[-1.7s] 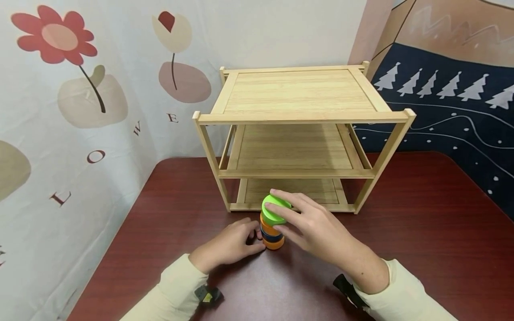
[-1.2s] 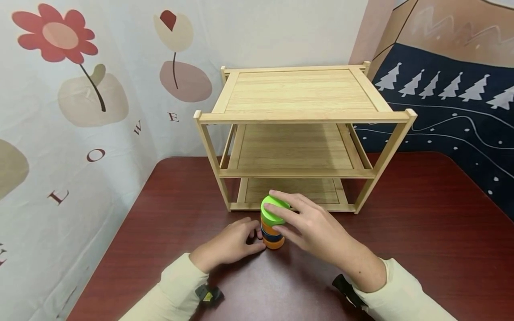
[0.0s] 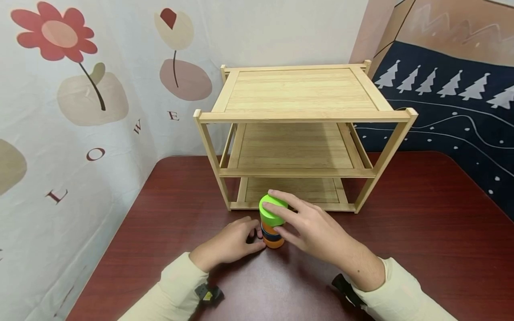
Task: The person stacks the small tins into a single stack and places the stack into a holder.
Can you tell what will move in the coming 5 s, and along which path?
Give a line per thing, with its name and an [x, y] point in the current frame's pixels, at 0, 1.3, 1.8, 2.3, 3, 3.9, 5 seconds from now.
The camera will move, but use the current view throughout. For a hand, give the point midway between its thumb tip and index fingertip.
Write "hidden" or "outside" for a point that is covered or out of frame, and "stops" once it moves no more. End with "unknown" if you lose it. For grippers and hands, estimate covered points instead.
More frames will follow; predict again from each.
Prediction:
right hand: [263, 219] [262, 218] [262, 217] [262, 217] [263, 217] [265, 212] [269, 206]

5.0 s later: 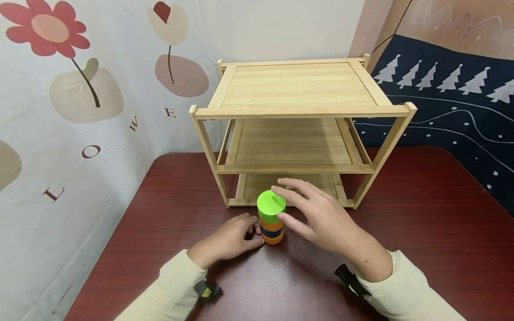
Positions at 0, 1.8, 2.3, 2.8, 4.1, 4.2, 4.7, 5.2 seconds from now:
right hand: [267, 203] [281, 201] [281, 205] [283, 209] [281, 219] [281, 219] [279, 225] [278, 231]

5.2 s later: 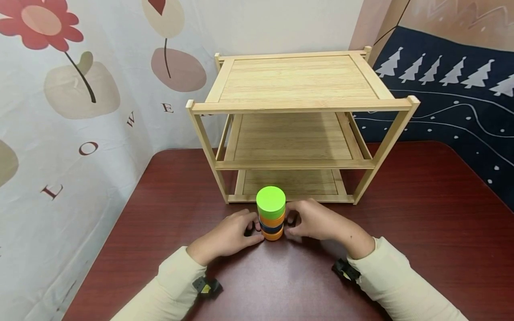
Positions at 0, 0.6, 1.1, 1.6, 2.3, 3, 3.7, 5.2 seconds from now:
right hand: [277, 228] [274, 230] [271, 229] [270, 230] stops

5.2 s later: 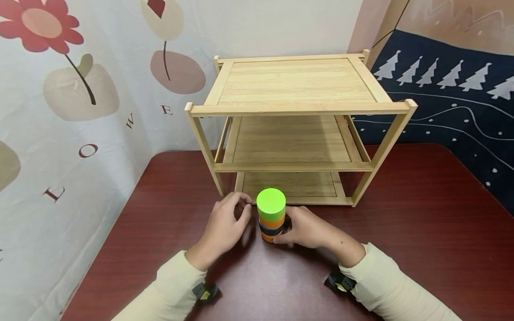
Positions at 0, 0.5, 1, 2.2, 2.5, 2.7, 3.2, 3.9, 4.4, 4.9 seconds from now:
left hand: [244, 204] [242, 200] [245, 202] [258, 209] [259, 210] [258, 209] [256, 206] stops

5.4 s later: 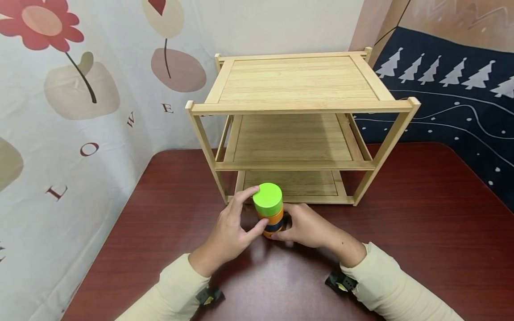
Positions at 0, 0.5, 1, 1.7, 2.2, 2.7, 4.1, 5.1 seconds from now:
stack of green, orange and blue tins: [270, 211] [270, 211] [269, 210] [268, 209] [266, 208] [266, 203] [266, 196] [264, 198]
left hand: [256, 204] [256, 205] [254, 204] [253, 203] [250, 202] [245, 200] [247, 201] [243, 199]
right hand: [264, 228] [264, 229] [264, 227] [261, 226] [262, 225] stops

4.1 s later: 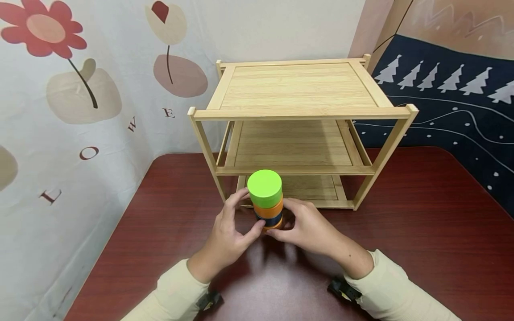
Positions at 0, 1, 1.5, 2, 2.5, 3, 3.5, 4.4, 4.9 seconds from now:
stack of green, orange and blue tins: [267, 201] [264, 203] [266, 201] [270, 199] [274, 202] [277, 197] [278, 188] [287, 163] [289, 149]
left hand: [248, 206] [244, 203] [248, 202] [252, 199] [256, 200] [260, 195] [259, 185] [268, 156] [270, 139]
right hand: [261, 223] [261, 226] [263, 225] [267, 225] [269, 227] [272, 224] [275, 217] [277, 195] [280, 183]

